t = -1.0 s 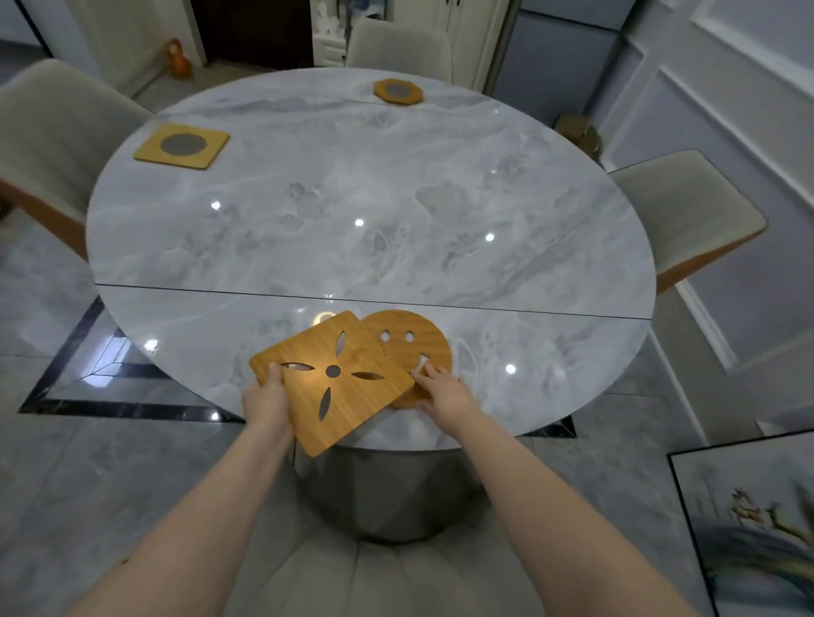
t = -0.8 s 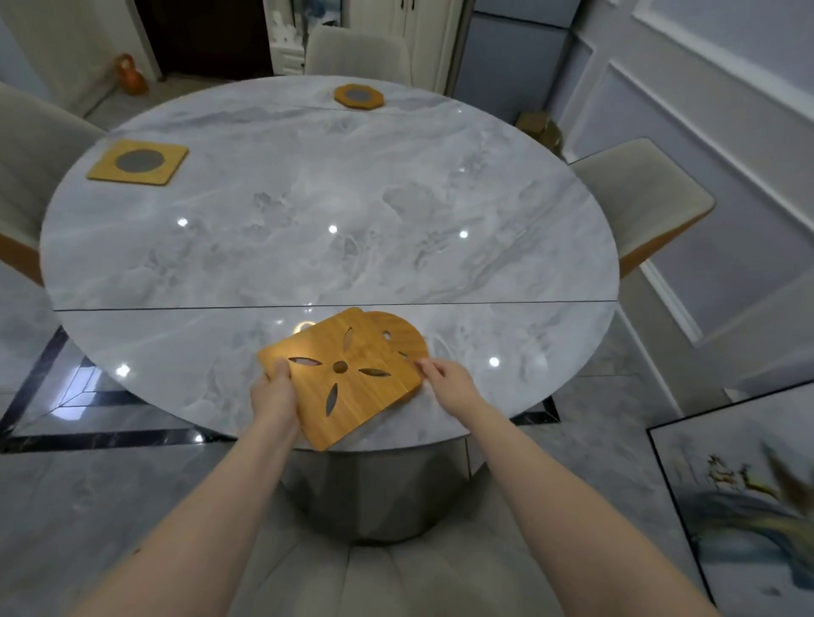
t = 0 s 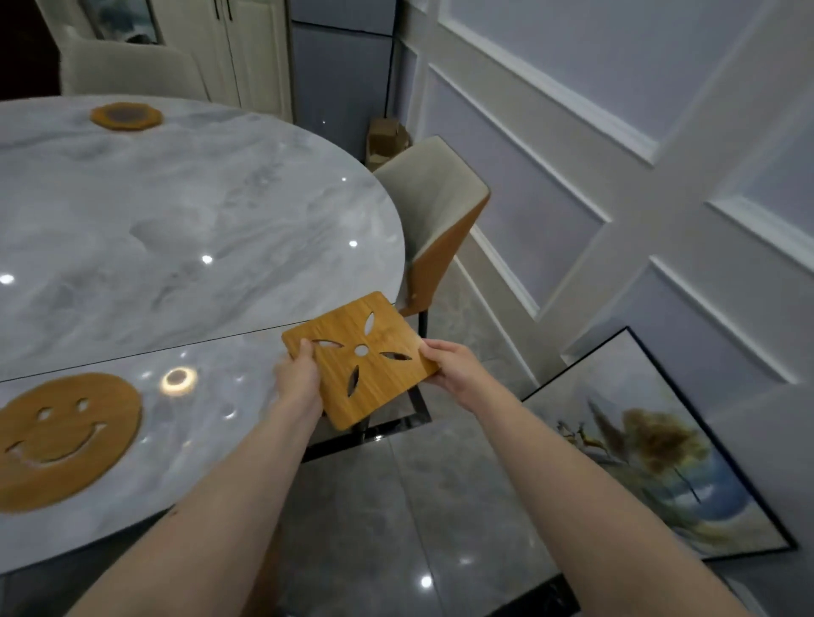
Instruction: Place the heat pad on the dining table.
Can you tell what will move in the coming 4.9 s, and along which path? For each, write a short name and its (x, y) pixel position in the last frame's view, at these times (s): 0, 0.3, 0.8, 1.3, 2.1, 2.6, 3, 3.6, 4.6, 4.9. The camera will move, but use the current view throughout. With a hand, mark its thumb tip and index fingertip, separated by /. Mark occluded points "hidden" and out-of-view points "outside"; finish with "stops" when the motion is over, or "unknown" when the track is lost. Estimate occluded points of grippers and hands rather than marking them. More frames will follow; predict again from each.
square bamboo heat pad with flower cutout: (361, 354) (414, 311) (405, 216) (380, 177) (335, 186) (334, 192) (339, 197) (339, 204) stops
left hand: (305, 337)/(318, 343) (365, 297)/(372, 303) (366, 208)/(367, 215) (351, 183)/(352, 190) (325, 198)/(329, 212) (337, 211)/(329, 218) (350, 214)/(337, 216) (351, 220)/(340, 223) (353, 224)/(340, 230) (353, 227)/(339, 231)
right hand: (419, 350)/(413, 348) (466, 308)/(458, 307) (445, 212)/(441, 211) (412, 164)/(410, 165) (361, 176)/(350, 169) (356, 181)/(355, 180) (359, 186)/(352, 185) stops

